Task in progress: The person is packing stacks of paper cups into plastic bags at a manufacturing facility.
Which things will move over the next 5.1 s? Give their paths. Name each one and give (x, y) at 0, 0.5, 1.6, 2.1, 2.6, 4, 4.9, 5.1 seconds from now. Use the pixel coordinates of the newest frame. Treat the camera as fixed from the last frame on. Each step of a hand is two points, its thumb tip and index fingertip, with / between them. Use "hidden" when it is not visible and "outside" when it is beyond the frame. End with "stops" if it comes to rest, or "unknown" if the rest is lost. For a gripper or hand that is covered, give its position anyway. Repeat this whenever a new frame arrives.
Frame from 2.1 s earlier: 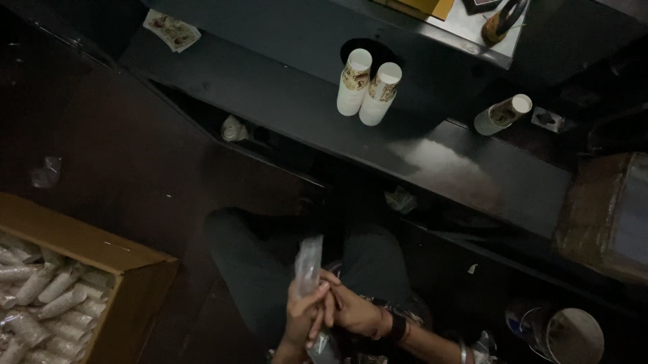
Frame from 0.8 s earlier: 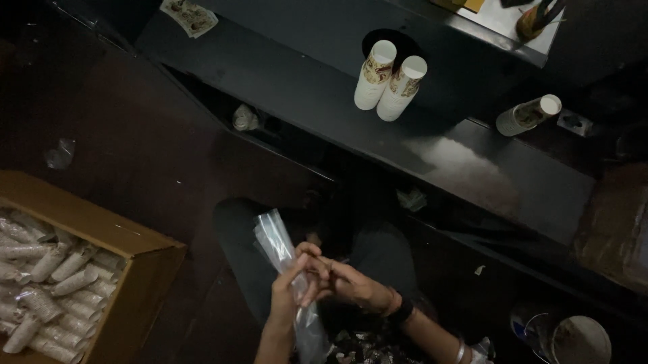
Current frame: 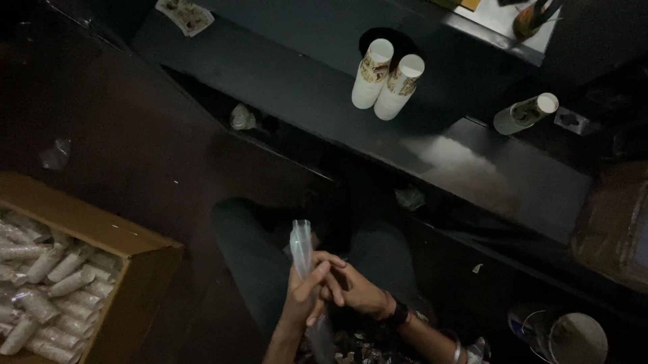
bundle of clear plastic bags: (310, 288) (319, 284) (311, 293) (305, 293) (312, 290) (331, 260) (329, 256) (329, 255)
left hand: (322, 264)/(337, 263) (331, 265)/(343, 261) (327, 290)/(335, 300) (319, 276)/(327, 295) (324, 264)/(336, 274) (335, 275)/(336, 247) (336, 256)/(337, 260) (327, 256)/(330, 249)
right hand: (322, 292)/(311, 264) (321, 280)/(324, 255) (324, 313)/(297, 287) (317, 304)/(300, 281) (319, 279)/(306, 276) (335, 261)/(338, 267) (344, 247)/(341, 240) (339, 268)/(335, 274)

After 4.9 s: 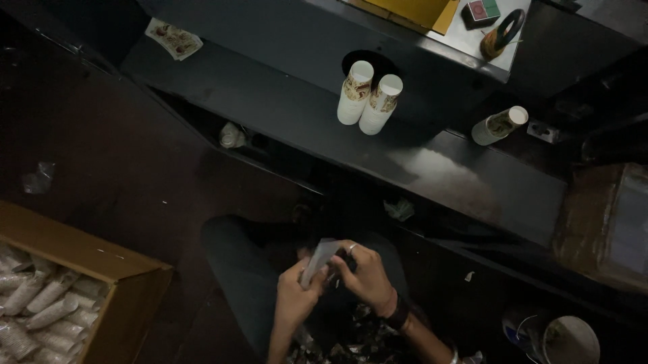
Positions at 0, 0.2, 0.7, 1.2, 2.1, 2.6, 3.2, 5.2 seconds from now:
bundle of clear plastic bags: (318, 267) (318, 266) (292, 271) (296, 283) (347, 281) (345, 140) (335, 248) (186, 334)
single clear plastic bag: hidden (331, 282) (294, 306) (318, 283) (356, 311) (396, 128) (315, 262) (122, 321)
stack of paper cups: (381, 105) (381, 105) (381, 105) (381, 105) (381, 105) (381, 105) (327, 254) hidden
left hand: (325, 267)/(326, 270) (316, 267)/(319, 259) (308, 273)/(313, 264) (310, 271)/(312, 263) (356, 290)/(354, 292) (373, 123)/(379, 120) (346, 222)/(351, 219) (152, 316)/(169, 306)
right hand: (332, 257)/(329, 250) (327, 278)/(324, 284) (317, 264)/(306, 251) (335, 251)/(329, 257) (352, 299)/(346, 293) (416, 88)/(411, 83) (363, 217)/(359, 220) (320, 272)/(319, 245)

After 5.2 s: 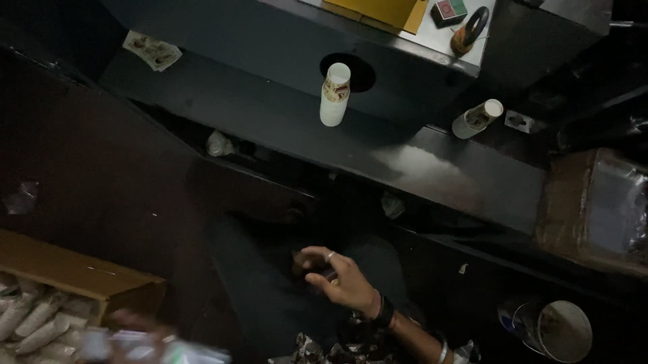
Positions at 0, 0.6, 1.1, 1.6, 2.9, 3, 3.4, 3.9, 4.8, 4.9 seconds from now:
bundle of clear plastic bags: (177, 354) (302, 295) (297, 266) (293, 262) (299, 294) (312, 301) (308, 307) (282, 302) (280, 293) (286, 293)
long stack of paper cups: hidden hidden hidden hidden (364, 248) (358, 254) (341, 256) (297, 264) (296, 261) (299, 266)
stack of paper cups: hidden hidden hidden hidden hidden hidden hidden (359, 165) (317, 120) (317, 120)
left hand: (141, 338)/(158, 326) (287, 252)/(298, 249) (284, 230)/(294, 227) (284, 227)/(294, 225) (319, 287)/(324, 255) (330, 303)/(331, 256) (328, 300)/(328, 243) (288, 278)/(305, 248) (279, 270)/(297, 239) (287, 274)/(306, 241)
right hand: (306, 278)/(304, 251) (357, 274)/(355, 249) outside outside (393, 216)/(403, 191) (379, 216)/(379, 192) (345, 249)/(343, 223) (341, 188)/(360, 166) (319, 214)/(325, 193) (308, 231)/(308, 211)

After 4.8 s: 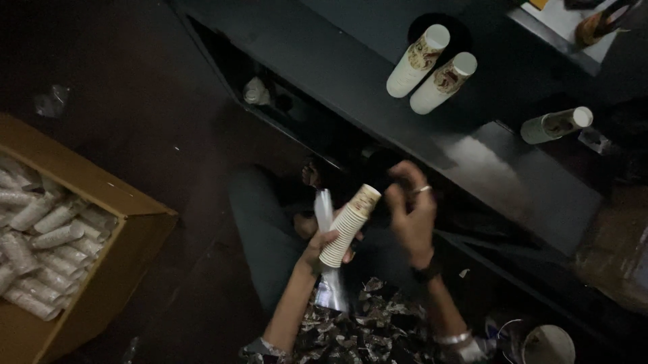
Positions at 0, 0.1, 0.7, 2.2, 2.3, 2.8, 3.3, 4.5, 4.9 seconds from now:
long stack of paper cups: (349, 225) (357, 232) (345, 227) (348, 230) (348, 230) (361, 222) (354, 215) (467, 104) (467, 104)
left hand: (334, 231)/(351, 205) (341, 236)/(361, 208) (331, 232)/(351, 208) (334, 233)/(355, 215) (334, 232)/(355, 214) (339, 225)/(358, 220) (328, 215)/(352, 227) (343, 225)/(355, 217) (339, 220)/(353, 212)
right hand: (395, 184)/(406, 163) (381, 198)/(384, 178) (442, 61)/(503, 28) (432, 90)/(476, 74) (419, 114)/(454, 99) (374, 218)/(388, 192) (347, 232)/(360, 209) (378, 212)/(393, 189) (505, 118)/(556, 102)

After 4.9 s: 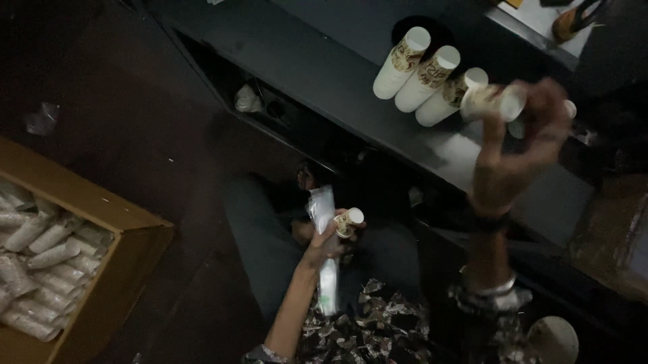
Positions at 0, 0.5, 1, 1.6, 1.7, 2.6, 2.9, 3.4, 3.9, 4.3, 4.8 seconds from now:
bundle of clear plastic bags: (325, 253) (325, 254) (333, 251) (338, 250) (338, 249) (338, 254) (335, 256) (332, 251) stops
stack of paper cups: (542, 120) (542, 120) (542, 120) (542, 120) (542, 120) (542, 120) (542, 120) (542, 120) (510, 134) (481, 121) (473, 118)
short stack of paper cups: hidden hidden hidden hidden hidden hidden (644, 131) (587, 95) hidden hidden hidden
left hand: (333, 220)/(346, 211) (329, 219)/(348, 207) (340, 222)/(358, 209) (346, 219)/(363, 208) (346, 220)/(363, 208) (347, 226)/(364, 218) (345, 226)/(361, 218) (345, 222)/(358, 214) stops
right hand: (488, 109)/(537, 91) (405, 188)/(430, 166) (561, 135)/(596, 121) (509, 165)/(567, 144) (537, 173)/(582, 145) unknown

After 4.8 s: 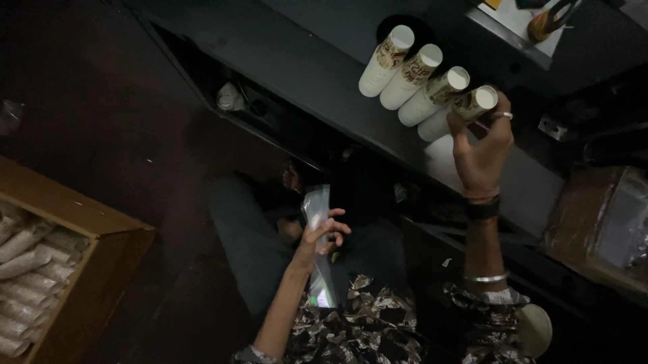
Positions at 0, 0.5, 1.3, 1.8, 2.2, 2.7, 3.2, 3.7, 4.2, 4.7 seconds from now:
bundle of clear plastic bags: (319, 247) (320, 246) (320, 247) (320, 247) (320, 248) (323, 245) (326, 243) (326, 242) (324, 242) (323, 234)
stack of paper cups: (457, 114) (454, 117) (454, 117) (454, 117) (463, 123) (454, 130) (454, 130) (454, 130) (461, 109) (459, 111)
short stack of paper cups: hidden (496, 94) (505, 122) (502, 117) stops
left hand: (331, 218)/(343, 211) (331, 218)/(344, 212) (330, 218)/(342, 211) (330, 220)/(341, 213) (329, 220)/(341, 212) (334, 217)/(345, 210) (336, 214)/(346, 208) (335, 215)/(346, 209) (336, 215)/(345, 208) (347, 242)/(341, 218)
right hand: (449, 114)/(483, 88) (475, 103)/(511, 78) (485, 128)/(520, 109) (491, 113)/(545, 100) (454, 126)/(479, 112) (468, 155)/(507, 141) (452, 150)/(496, 133) (489, 142)/(538, 125) (431, 126)/(455, 117) (347, 233)/(346, 216)

